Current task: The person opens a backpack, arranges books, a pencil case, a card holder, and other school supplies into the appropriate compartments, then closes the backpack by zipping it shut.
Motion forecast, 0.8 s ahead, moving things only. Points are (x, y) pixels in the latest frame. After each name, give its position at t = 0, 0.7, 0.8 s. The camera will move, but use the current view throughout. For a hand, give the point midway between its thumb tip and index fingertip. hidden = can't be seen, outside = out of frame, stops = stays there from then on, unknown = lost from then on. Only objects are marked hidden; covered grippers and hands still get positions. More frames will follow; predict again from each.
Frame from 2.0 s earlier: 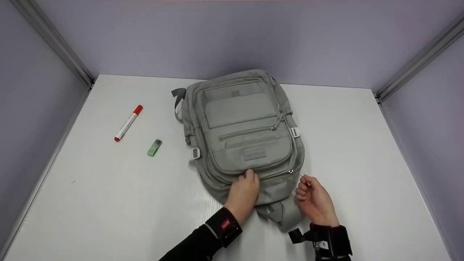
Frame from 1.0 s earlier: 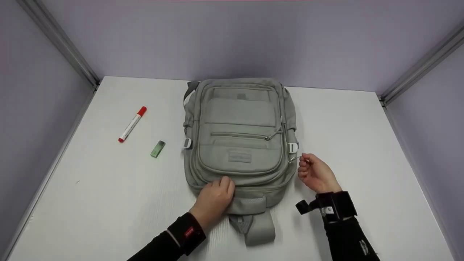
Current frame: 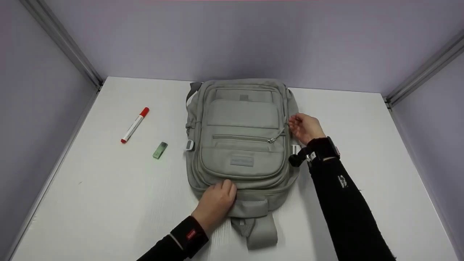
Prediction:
left hand: (227, 189) (246, 209) (249, 211)
right hand: (294, 115) (299, 126) (296, 133)

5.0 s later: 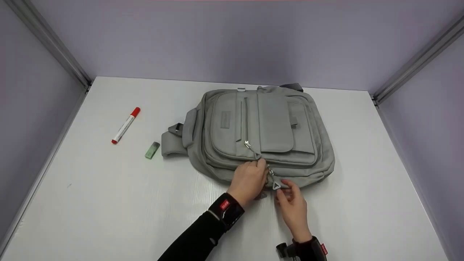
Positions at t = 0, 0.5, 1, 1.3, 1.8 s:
left hand: (262, 168) (247, 171) (225, 167) (213, 160) (211, 164)

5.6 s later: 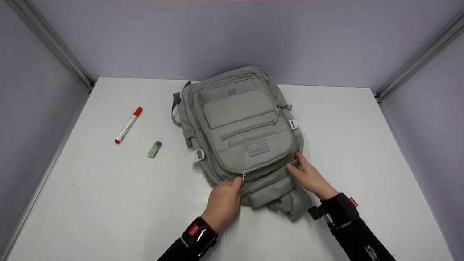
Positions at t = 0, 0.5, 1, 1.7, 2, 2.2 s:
left hand: (239, 188) (229, 182) (201, 161) (190, 131) (192, 139) (193, 151)
right hand: (290, 160) (253, 194) (257, 198) (257, 201) (274, 169) (288, 144)

